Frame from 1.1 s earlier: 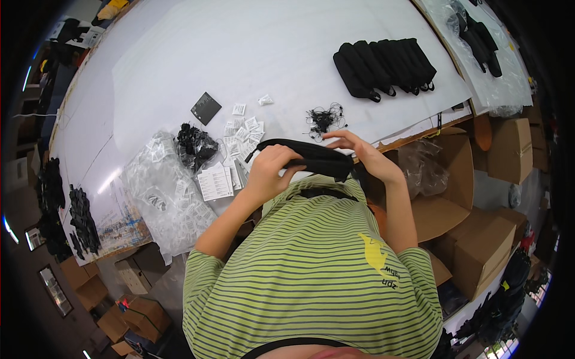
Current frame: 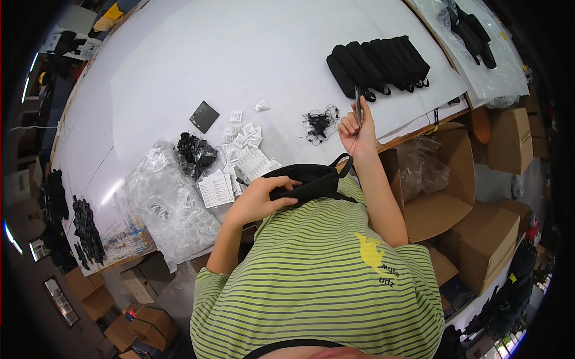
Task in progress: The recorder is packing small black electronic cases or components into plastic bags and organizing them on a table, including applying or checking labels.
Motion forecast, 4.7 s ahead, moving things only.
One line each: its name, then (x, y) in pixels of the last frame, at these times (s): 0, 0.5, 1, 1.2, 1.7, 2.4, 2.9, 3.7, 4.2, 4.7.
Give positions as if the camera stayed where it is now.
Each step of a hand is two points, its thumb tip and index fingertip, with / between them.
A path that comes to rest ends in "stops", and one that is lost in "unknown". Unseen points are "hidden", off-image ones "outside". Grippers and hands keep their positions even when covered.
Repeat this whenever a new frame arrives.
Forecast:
black zippered pouch: (307, 182) (303, 176) (294, 175) (296, 174) (294, 161) (261, 145) (283, 143) (263, 141) stops
black card tag: (358, 104) (333, 110) hidden hidden hidden hidden hidden hidden hidden hidden
left hand: (295, 202)/(287, 193) (292, 194)/(287, 183) (296, 186)/(293, 175) (293, 182)/(293, 170) (243, 141)/(236, 138) (267, 150)/(275, 141) (286, 141)/(283, 132) (262, 128)/(271, 125) (262, 128)/(274, 126) (260, 131)/(272, 130)
right hand: (364, 98)/(354, 107) (331, 106)/(334, 126) (297, 148)/(309, 156) (308, 145)/(315, 150) (316, 171)/(321, 162) (297, 163)/(300, 153) (321, 131)/(311, 144) (301, 176)/(304, 173) (294, 172)/(300, 167) (301, 170)/(302, 157)

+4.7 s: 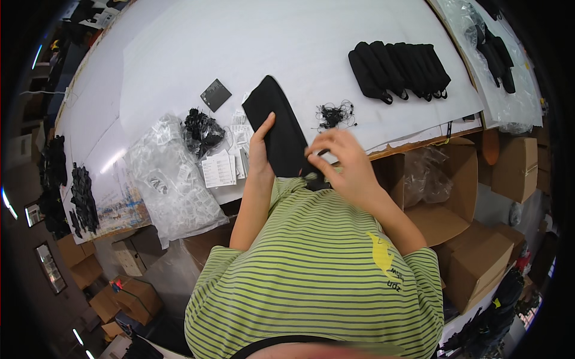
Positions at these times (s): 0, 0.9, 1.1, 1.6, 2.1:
black zippered pouch: (279, 128) (357, 151) (408, 100) (445, 67) (448, 70)
left hand: (275, 116)/(287, 117) (325, 144)/(330, 134) (314, 114)/(317, 111) (331, 147)/(333, 150) (319, 139)/(321, 142)
right hand: (311, 163)/(314, 149) (377, 159)/(368, 143) (425, 123)/(422, 108) (444, 89)/(445, 82) (404, 181)/(408, 181)

